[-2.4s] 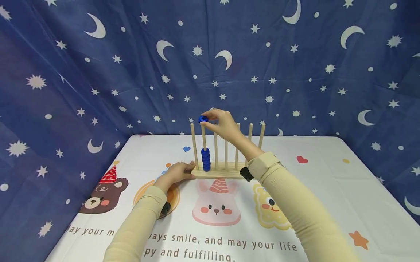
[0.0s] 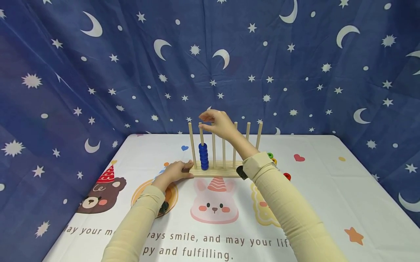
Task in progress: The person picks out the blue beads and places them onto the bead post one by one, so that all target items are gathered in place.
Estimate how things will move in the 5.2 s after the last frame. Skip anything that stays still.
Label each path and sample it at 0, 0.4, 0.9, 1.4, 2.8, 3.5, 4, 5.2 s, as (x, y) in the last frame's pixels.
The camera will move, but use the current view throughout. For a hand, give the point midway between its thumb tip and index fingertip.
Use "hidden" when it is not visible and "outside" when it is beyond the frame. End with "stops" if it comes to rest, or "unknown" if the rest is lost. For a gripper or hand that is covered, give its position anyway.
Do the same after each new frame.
right hand: (199, 122) (199, 122) (199, 121) (206, 117) (257, 118) (266, 129) (266, 137) (268, 161)

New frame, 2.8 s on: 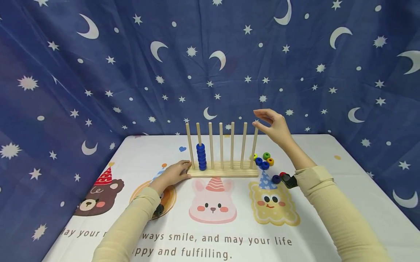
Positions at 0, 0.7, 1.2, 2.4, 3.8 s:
right hand: (253, 118) (262, 129) (263, 137) (265, 161) (262, 168)

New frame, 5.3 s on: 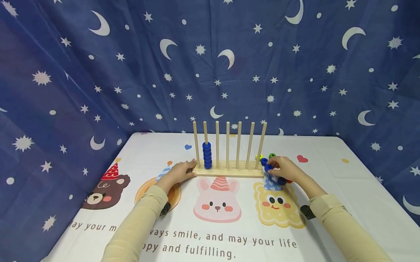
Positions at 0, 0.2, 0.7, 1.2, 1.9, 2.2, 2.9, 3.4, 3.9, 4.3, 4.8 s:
blue wooden bead: (268, 168) (268, 168) (268, 170) (268, 170) (264, 167) (261, 167) (250, 165) (240, 161) (229, 158) (222, 153) (213, 148)
right hand: (267, 169) (267, 169) (267, 170) (266, 171) (261, 168) (259, 168) (248, 164) (238, 161) (227, 158) (220, 153) (212, 148)

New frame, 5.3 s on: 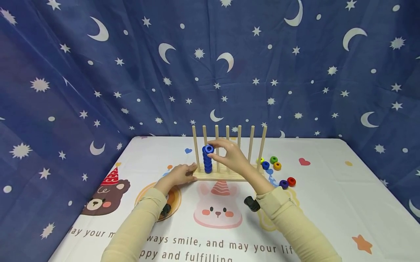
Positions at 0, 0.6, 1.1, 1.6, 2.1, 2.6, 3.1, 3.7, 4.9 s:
blue wooden bead: (209, 149) (207, 143) (207, 136) (206, 132) (205, 127) (204, 123) (205, 121) (204, 123) (207, 144)
right hand: (207, 150) (205, 144) (206, 137) (205, 133) (205, 128) (203, 123) stops

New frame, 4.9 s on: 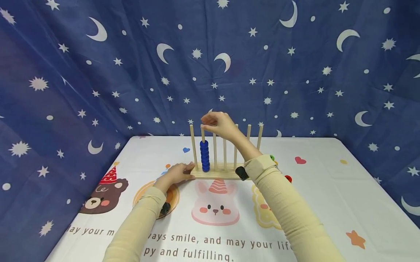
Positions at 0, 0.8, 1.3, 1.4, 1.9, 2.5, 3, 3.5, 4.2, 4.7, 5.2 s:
right hand: (201, 124) (201, 123) (201, 123) (202, 122) (203, 122) (207, 125) (214, 132) (220, 136) (237, 139) (250, 141) (256, 145)

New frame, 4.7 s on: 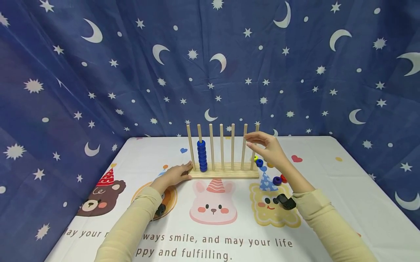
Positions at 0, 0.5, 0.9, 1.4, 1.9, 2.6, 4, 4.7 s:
right hand: (246, 140) (253, 144) (257, 148) (260, 149) (260, 152) (259, 158) (257, 165) (258, 165)

